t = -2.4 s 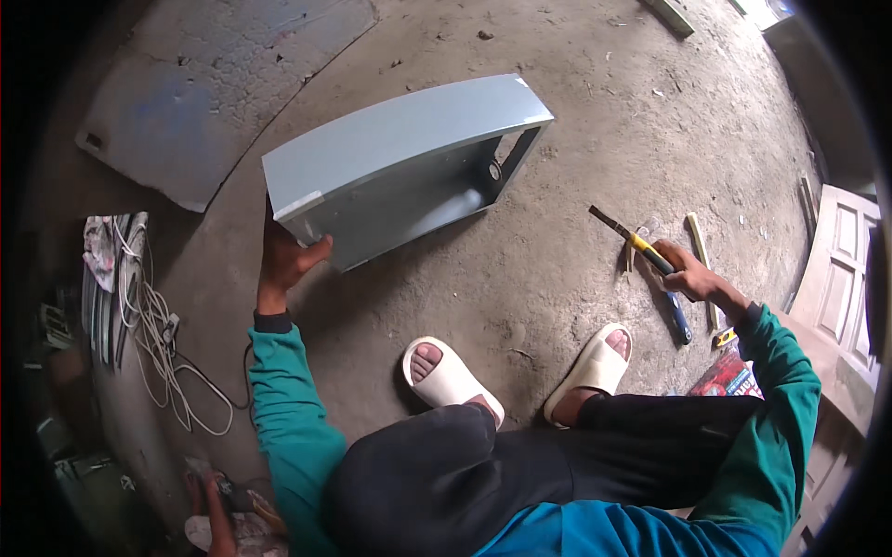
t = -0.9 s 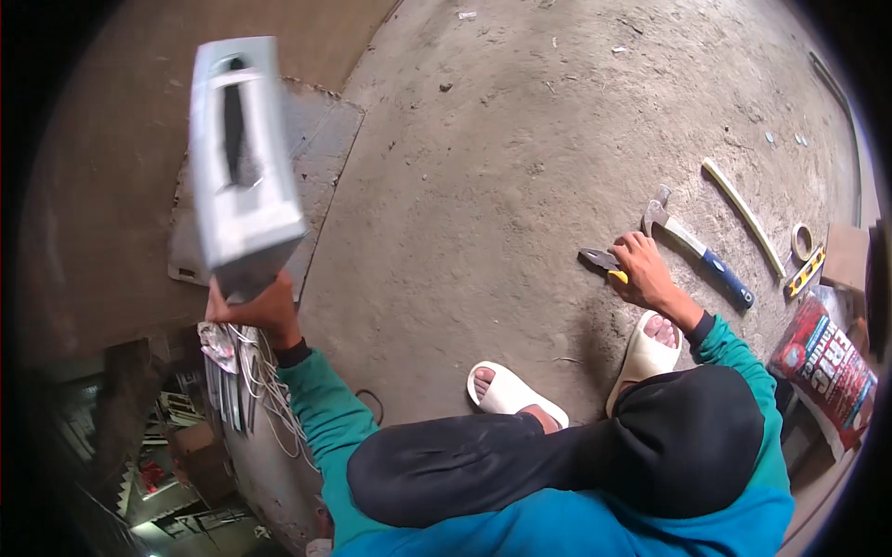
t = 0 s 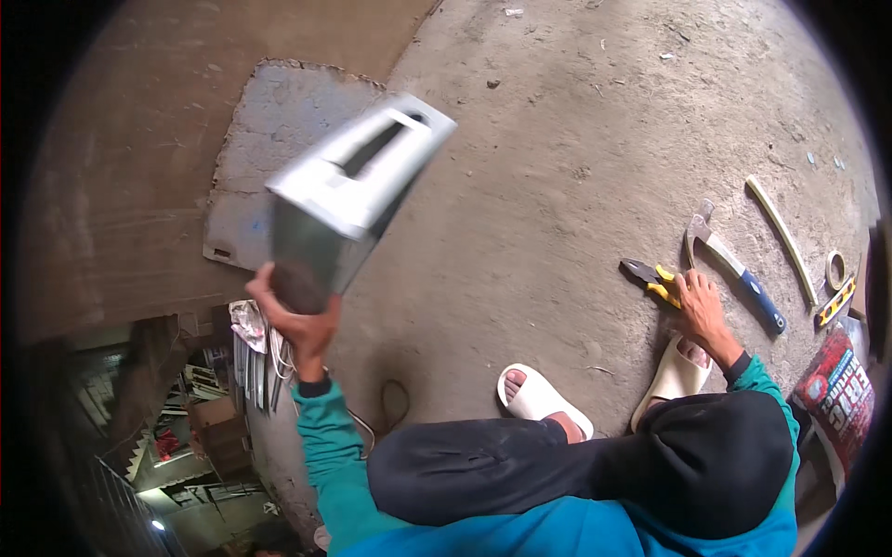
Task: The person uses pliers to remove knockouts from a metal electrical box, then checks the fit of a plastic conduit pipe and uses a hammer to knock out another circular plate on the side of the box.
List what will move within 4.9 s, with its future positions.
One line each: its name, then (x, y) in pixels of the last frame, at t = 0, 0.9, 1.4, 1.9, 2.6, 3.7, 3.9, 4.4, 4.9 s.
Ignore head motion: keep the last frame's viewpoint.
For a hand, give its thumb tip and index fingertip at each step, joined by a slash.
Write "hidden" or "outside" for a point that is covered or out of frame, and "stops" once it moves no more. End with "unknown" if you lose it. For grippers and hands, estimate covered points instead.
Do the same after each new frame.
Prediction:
gray metal electrical box: (348, 188) (472, 287) (470, 279) (468, 278) (468, 278) (464, 276) stops
yellow-handled pliers: (655, 280) (602, 300) (588, 283) (575, 286) (594, 285) (573, 263) stops
left hand: (325, 286)/(271, 262) (423, 312)/(411, 269) (424, 302)/(413, 255) (424, 301)/(414, 254) (424, 301)/(414, 254) (421, 294)/(417, 249) stops
right hand: (678, 311)/(678, 275) (637, 327)/(626, 300) (623, 314)/(609, 304) (622, 324)/(588, 304) (635, 319)/(617, 311) (609, 274)/(595, 262) (606, 289)/(599, 274) stops

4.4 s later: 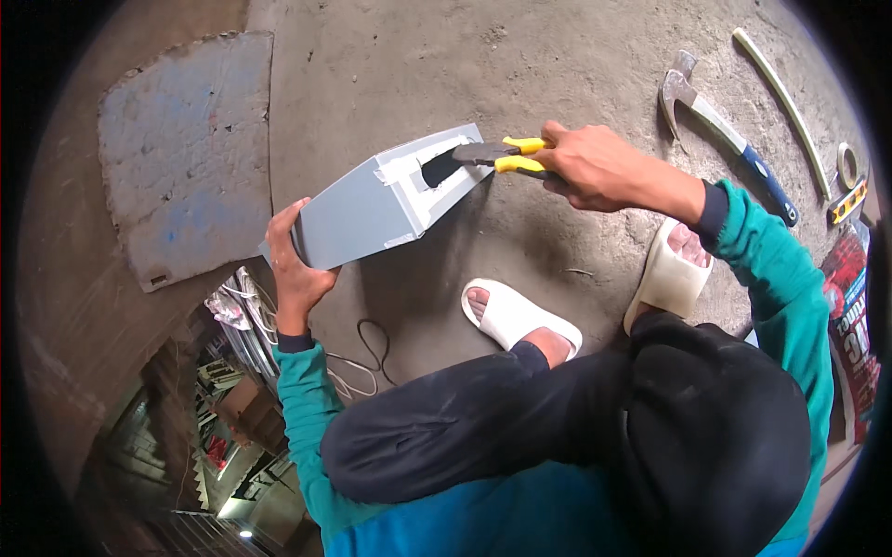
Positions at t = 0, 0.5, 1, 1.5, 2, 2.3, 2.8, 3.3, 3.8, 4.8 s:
right hand: (560, 182)/(550, 166) (563, 180)/(552, 161) (570, 171)/(555, 156) (587, 151)/(575, 145) (570, 166)/(562, 161) (579, 164)/(566, 160) (601, 175)/(583, 165) (578, 161)/(569, 145) (558, 132)/(556, 126) (588, 160)/(575, 147)

